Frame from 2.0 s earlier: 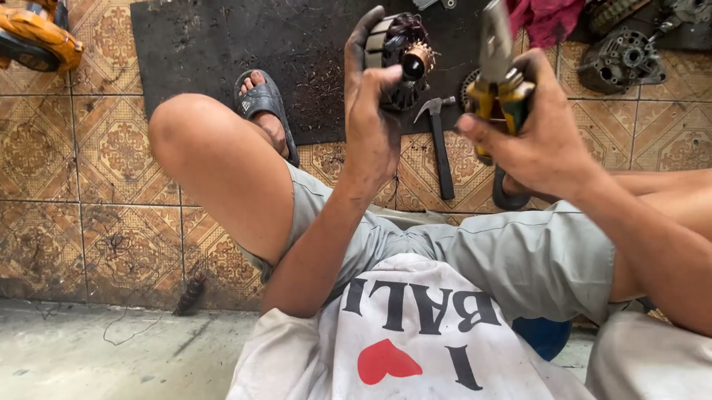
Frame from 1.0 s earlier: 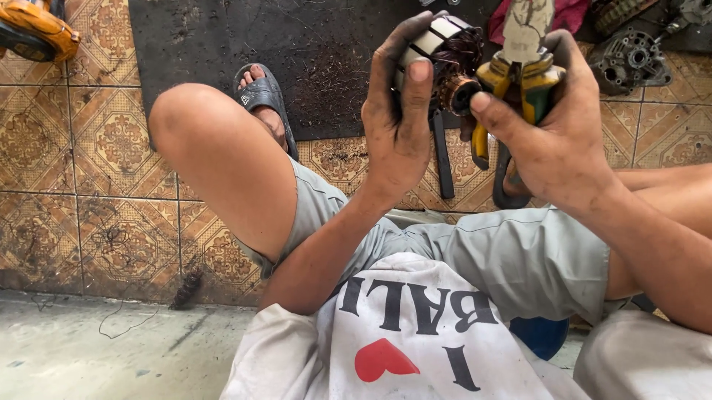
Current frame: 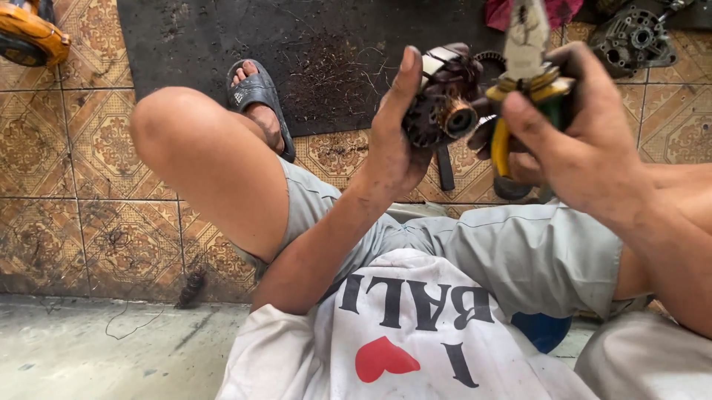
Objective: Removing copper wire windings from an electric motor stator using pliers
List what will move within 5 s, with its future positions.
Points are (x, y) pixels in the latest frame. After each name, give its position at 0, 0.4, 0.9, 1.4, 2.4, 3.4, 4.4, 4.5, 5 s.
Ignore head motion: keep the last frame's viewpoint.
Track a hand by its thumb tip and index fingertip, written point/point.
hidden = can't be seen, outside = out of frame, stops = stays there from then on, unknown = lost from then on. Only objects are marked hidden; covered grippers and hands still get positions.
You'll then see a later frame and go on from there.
round motor stator with copper windings: (441, 94) (389, 57) (404, 73) (396, 82) (414, 93) (432, 78) (419, 103) (419, 101) (432, 115)
pliers with yellow and green handles: (526, 83) (497, 130) (491, 104) (465, 125) (474, 135) (470, 161) (452, 172) (458, 173) (469, 173)
small copper commutator ring: (456, 118) (417, 85) (433, 96) (413, 121) (420, 141) (427, 124) (400, 177) (403, 174) (423, 179)
left hand: (408, 63)/(464, 54) (366, 53)/(380, 5) (373, 64)/(400, 15) (355, 76)/(401, 18) (386, 74)/(446, 40) (390, 64)/(471, 29) (383, 117)/(448, 59) (382, 114)/(448, 58) (427, 131)/(467, 88)
right hand: (514, 110)/(522, 81) (482, 170)/(492, 132) (428, 142)/(508, 78) (417, 146)/(480, 96) (471, 167)/(480, 129) (478, 176)/(448, 163) (447, 200)/(458, 166) (454, 206)/(455, 163) (469, 200)/(472, 169)

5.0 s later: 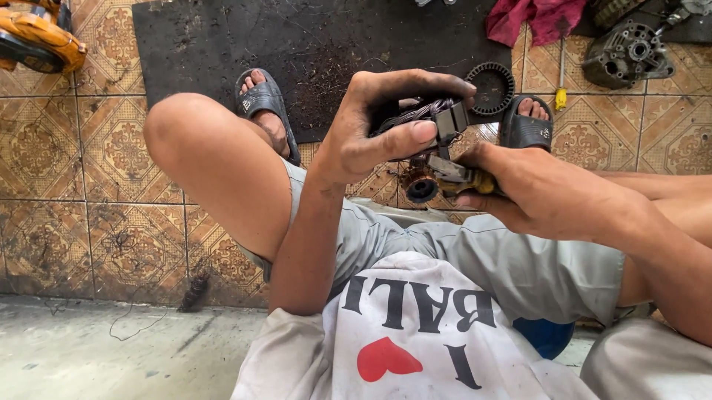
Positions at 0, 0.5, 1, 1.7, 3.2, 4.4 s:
round motor stator with copper windings: (428, 122) (426, 125) (419, 111) (371, 58) (381, 62) (397, 65)
pliers with yellow and green handles: (467, 178) (485, 175) (515, 157) (446, 114) (446, 101) (451, 121)
small copper commutator ring: (419, 184) (420, 187) (427, 171) (417, 44) (424, 38) (430, 55)
left hand: (423, 138)/(462, 95) (427, 139)/(463, 101) (435, 120)/(455, 85) (357, 50)/(361, 25) (389, 60)/(379, 29) (333, 35)/(426, 2)
right hand: (467, 205)/(470, 174) (482, 203)/(481, 159) (511, 187)/(517, 138) (445, 142)/(455, 111) (440, 128)/(459, 97) (448, 143)/(432, 119)

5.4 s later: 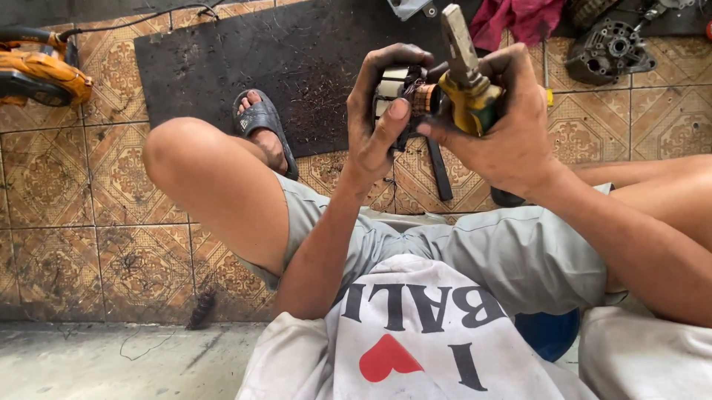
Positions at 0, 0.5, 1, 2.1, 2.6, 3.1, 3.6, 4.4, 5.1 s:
round motor stator with copper windings: (398, 98) (386, 89) (369, 94) (412, 125) (393, 88) (301, 45) (366, 94) (394, 97) (348, 82)
pliers with yellow and green handles: (471, 87) (462, 84) (449, 108) (460, 165) (446, 149) (400, 142) (458, 119) (470, 129) (431, 150)
small copper commutator ring: (427, 99) (422, 103) (377, 133) (405, 164) (416, 120) (294, 24) (403, 137) (396, 108) (389, 81)
left hand: (406, 108)/(418, 57) (406, 91)/(399, 47) (347, 87)/(372, 40) (409, 93)/(438, 104) (398, 76)/(405, 51) (255, 23)/(275, 21) (379, 102)/(365, 63) (406, 106)/(402, 58) (353, 74)/(339, 47)
right hand: (424, 128)/(478, 72) (420, 115)/(457, 78) (433, 144)/(447, 115) (462, 185)/(459, 154) (435, 174)/(442, 156) (410, 161)/(408, 137) (419, 178)/(459, 116) (437, 145)/(468, 96) (432, 177)/(437, 150)

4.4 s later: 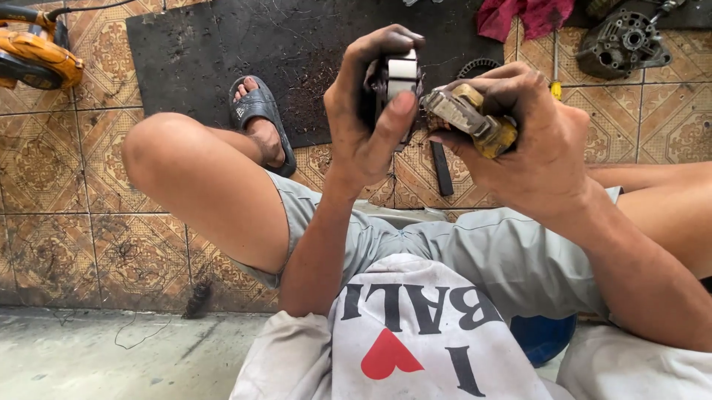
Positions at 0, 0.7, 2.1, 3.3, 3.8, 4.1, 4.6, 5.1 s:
round motor stator with copper windings: (396, 87) (347, 69) (367, 92) (376, 92) (383, 94) (387, 92) (374, 85) (269, 107)
pliers with yellow and green handles: (476, 122) (433, 143) (417, 131) (428, 102) (429, 114) (432, 113) (453, 101) (412, 90)
small copper commutator ring: (401, 98) (399, 67) (400, 83) (421, 61) (429, 72) (431, 73) (451, 59) hidden
left hand: (409, 97)/(406, 44) (353, 60)/(337, 31) (370, 106)/(349, 58) (375, 70)/(380, 52) (386, 85)/(378, 57) (402, 95)/(384, 58) (389, 78)/(385, 50) (217, 91)/(252, 55)
right hand: (441, 139)/(477, 87) (434, 171)/(440, 142) (397, 151)/(401, 155) (408, 128)/(422, 126) (417, 123)/(426, 140) (426, 111)/(424, 137) (427, 114)/(440, 134) (387, 91)/(425, 95)

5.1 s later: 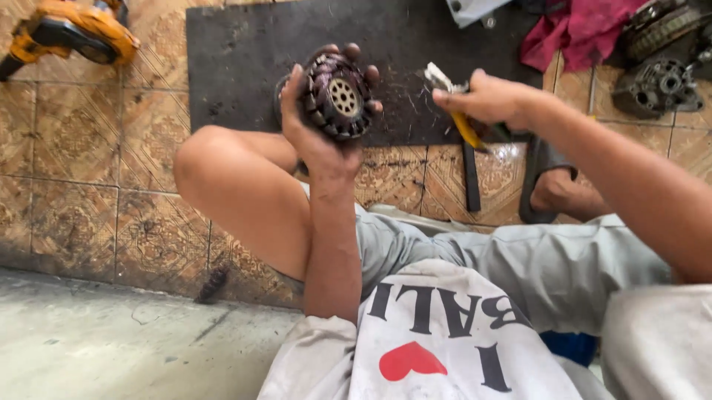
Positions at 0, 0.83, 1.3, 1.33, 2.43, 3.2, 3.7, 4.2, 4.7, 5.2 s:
round motor stator with copper windings: (337, 97) (384, 95) (457, 72) (457, 69) (480, 78) (464, 127) (462, 136) (426, 121) (418, 131) (443, 115)
pliers with yellow and green handles: (458, 102) hidden hidden hidden outside outside outside outside outside outside
left hand: (295, 76)/(330, 47) (317, 72)/(391, 39) (374, 32)/outside (381, 31)/(481, 3) (480, 90)/(477, 73) (464, 126)/(456, 118) (466, 129)/(447, 138) (425, 117)/(415, 130) (420, 126)/(400, 141) (441, 110)/(442, 106)

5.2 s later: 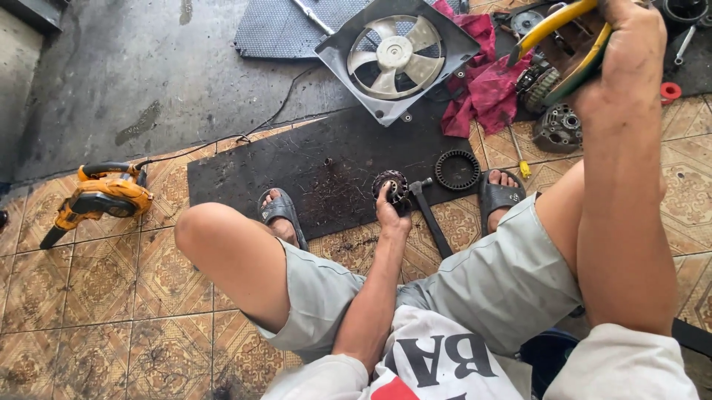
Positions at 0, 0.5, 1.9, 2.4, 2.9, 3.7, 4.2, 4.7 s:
round motor stator with copper windings: (390, 188) (392, 183) (394, 186) (394, 184) (395, 183) (403, 175) (400, 165) (389, 162)
pliers with yellow and green handles: (570, 42) (562, 37) (564, 53) (563, 51) (562, 52) (560, 50) (561, 59) (556, 68)
left hand: (387, 184)/(388, 182) (389, 181)/(392, 179) (389, 181)/(393, 178) (390, 181)/(393, 177) (393, 180)/(397, 177) (401, 177)/(397, 169) (404, 170)/(401, 165) (402, 176)/(387, 159)
right hand: outside outside outside/(580, 3) outside outside outside (591, 4)/(573, 4) (589, 31)/(571, 20)

